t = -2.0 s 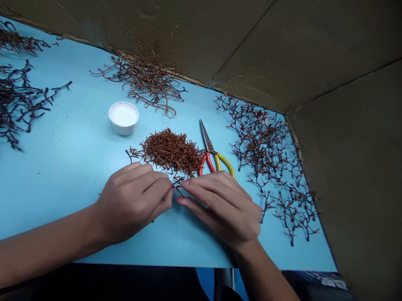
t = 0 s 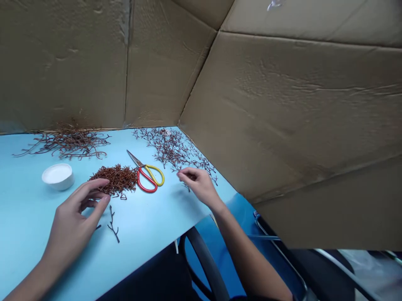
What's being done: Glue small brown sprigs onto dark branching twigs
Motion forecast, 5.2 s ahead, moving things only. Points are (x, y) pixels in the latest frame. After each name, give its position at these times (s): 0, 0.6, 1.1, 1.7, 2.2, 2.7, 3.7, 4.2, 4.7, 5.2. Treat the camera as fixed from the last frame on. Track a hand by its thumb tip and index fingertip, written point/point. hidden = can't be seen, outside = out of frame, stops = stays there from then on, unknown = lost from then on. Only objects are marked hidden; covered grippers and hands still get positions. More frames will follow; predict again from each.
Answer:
dark branching twig: (113, 225) (113, 225) (113, 225) (113, 225) (113, 225) (117, 200) (59, 167) (54, 165) (48, 166) (43, 162)
left hand: (110, 194)/(107, 182) (110, 197)/(112, 189) (92, 179)/(95, 179) (107, 195)/(109, 197) (106, 205)/(119, 203) (103, 195)/(107, 197) (43, 166)/(51, 168) (33, 164)/(41, 166) (25, 164)/(34, 165) (21, 156)/(31, 158)
right hand: (177, 175)/(176, 179) (178, 182)/(179, 182) (128, 187)/(121, 193) (126, 194)/(126, 194) (126, 196)/(128, 199) (118, 208)/(117, 201) (65, 162)/(67, 167) (66, 161)/(63, 165) (61, 161)/(58, 165) (58, 163)/(53, 166)

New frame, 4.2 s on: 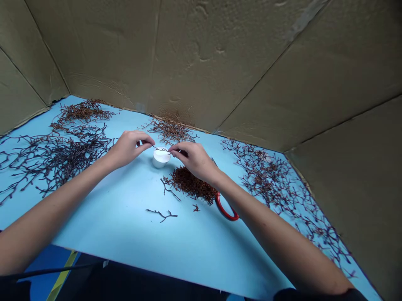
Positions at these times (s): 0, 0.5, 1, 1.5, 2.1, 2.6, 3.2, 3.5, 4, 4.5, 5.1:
dark branching twig: (161, 150) (158, 148) (155, 143) (163, 145) (159, 144) (210, 166) (225, 176) (219, 182) (212, 202) (209, 201) (212, 192)
small brown sprig: (196, 207) (196, 207) (196, 207) (196, 207) (196, 207) (196, 207) (202, 209) (205, 211) (210, 205) (206, 204) (199, 214)
left hand: (153, 144)/(155, 146) (149, 142)/(152, 144) (149, 135)/(151, 138) (151, 138)/(155, 141) (153, 137)/(156, 139) (172, 180)/(173, 178) (198, 211)/(194, 211) (207, 211)/(208, 212) (217, 202)/(212, 206) (214, 198)/(205, 209) (202, 208)/(203, 210)
right hand: (171, 151)/(167, 153) (168, 149)/(164, 151) (163, 148)/(159, 149) (172, 148)/(170, 148) (167, 150)/(166, 150) (214, 176)/(214, 176) (232, 191)/(229, 191) (230, 198)/(227, 197) (229, 212)/(230, 213) (229, 211)/(228, 212) (222, 199)/(223, 200)

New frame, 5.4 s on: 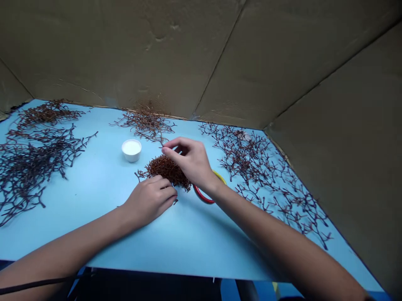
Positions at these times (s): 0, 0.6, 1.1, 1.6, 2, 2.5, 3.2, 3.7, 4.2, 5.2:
dark branching twig: (162, 142) (119, 143) (123, 151) (120, 150) (166, 136) (165, 169) (166, 174) (164, 175) (162, 171) (188, 156)
left hand: (175, 194)/(174, 196) (171, 192)/(171, 201) (172, 192)/(172, 200) (171, 191)/(173, 201) (169, 174)/(171, 179) (168, 170)/(167, 176) (171, 173)/(167, 181) (167, 174)/(167, 175) (168, 173)/(165, 177) (172, 201)/(175, 197)
right hand: (162, 149)/(162, 150) (130, 144)/(129, 144) (134, 152)/(132, 152) (129, 151)/(131, 152) (167, 148)/(171, 151) (176, 179)/(179, 180) (174, 180)/(178, 181) (174, 180)/(175, 182) (170, 179)/(171, 179) (194, 164)/(192, 161)

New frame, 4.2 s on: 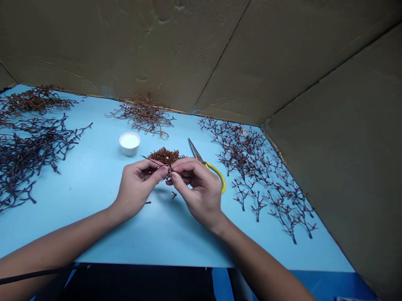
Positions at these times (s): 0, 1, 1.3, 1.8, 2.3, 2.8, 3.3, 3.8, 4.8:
dark branching twig: (163, 166) (190, 150) (191, 159) (184, 180) (178, 189) (176, 189) (192, 154) (184, 163) (179, 174)
small brown sprig: (174, 195) (174, 195) (172, 188) (166, 171) (173, 179) (175, 179) hidden hidden hidden
left hand: (169, 167)/(166, 171) (171, 195)/(175, 191) (176, 194)/(175, 197) (168, 164)/(165, 171) (173, 172)/(171, 180) (178, 175)/(172, 181) (164, 174)/(167, 172) (168, 179)/(168, 181) (178, 177)/(175, 181)
right hand: (172, 174)/(173, 174) (196, 159)/(193, 155) (197, 162)/(194, 163) (197, 180)/(198, 183) (191, 185)/(193, 189) (188, 184)/(188, 188) (201, 158)/(197, 156) (197, 161)/(193, 164) (191, 177)/(192, 175)

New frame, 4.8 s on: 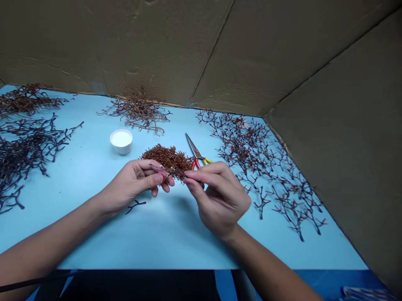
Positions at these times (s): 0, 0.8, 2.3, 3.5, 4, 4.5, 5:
dark branching twig: (171, 172) (171, 176) (166, 182) (174, 179) (169, 185) (169, 187) (173, 189)
left hand: (169, 176)/(167, 180) (166, 174)/(165, 177) (166, 184)/(163, 185) (159, 175)/(159, 177) (160, 163)/(158, 174) (165, 175)/(161, 180) (165, 170)/(164, 177)
right hand: (184, 175)/(184, 173) (181, 178)/(180, 180) (170, 186)/(168, 192) (174, 178)/(175, 178) (173, 187)/(175, 189) (172, 190)/(169, 193) (177, 194)/(176, 198)

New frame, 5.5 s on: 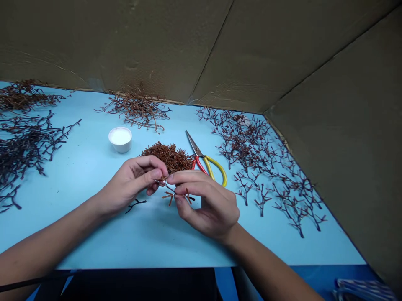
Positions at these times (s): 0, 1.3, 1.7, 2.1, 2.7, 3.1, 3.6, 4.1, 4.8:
dark branching twig: (173, 189) (173, 187) (169, 181) (167, 176) (173, 184) (175, 189) (174, 189) (175, 185) (172, 182)
left hand: (166, 171)/(167, 177) (169, 176)/(167, 178) (165, 168)/(166, 172) (163, 166)/(163, 169) (165, 174)/(166, 176) (169, 175)/(166, 179) (171, 178)/(168, 182) (164, 167)/(171, 161) (192, 200)/(179, 191)
right hand: (176, 193)/(173, 197) (175, 189)/(178, 194) (168, 186)/(172, 188) (168, 182)/(167, 178) (169, 186)/(172, 186) (168, 189)/(173, 189) (168, 191)/(171, 191) (174, 184)/(178, 186) (171, 177)/(173, 179)

